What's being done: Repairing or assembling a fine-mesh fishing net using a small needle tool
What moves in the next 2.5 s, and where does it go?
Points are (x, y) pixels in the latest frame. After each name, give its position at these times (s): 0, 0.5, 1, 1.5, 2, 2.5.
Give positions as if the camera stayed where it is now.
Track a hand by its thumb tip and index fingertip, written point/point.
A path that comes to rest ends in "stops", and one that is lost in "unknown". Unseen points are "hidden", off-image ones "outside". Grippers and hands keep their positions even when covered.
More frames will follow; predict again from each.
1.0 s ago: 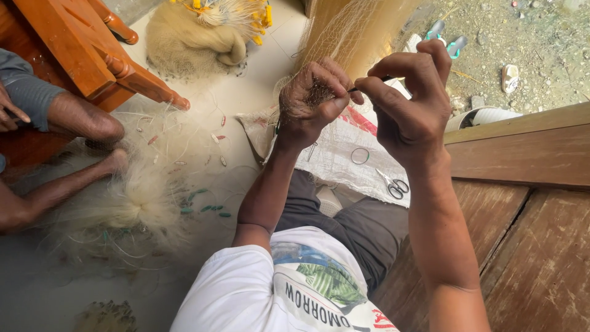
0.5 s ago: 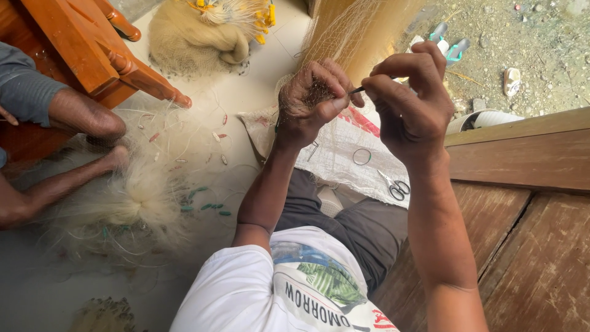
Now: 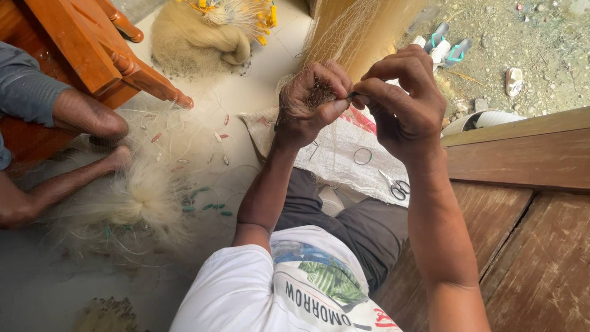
thin dark netting needle: (353, 96) (355, 102) (375, 102) (394, 102) (387, 127) (350, 128)
fine-mesh fishing net: (320, 90) (321, 87) (313, 84) stops
left hand: (345, 101)/(340, 95) (348, 93)/(342, 92) (337, 95)/(332, 91) (331, 92)/(328, 88) stops
right hand: (362, 89)/(356, 91) (361, 98)/(358, 92) (393, 111)/(388, 96) (414, 110)/(413, 102) (391, 124)/(389, 108) (353, 133)/(353, 124)

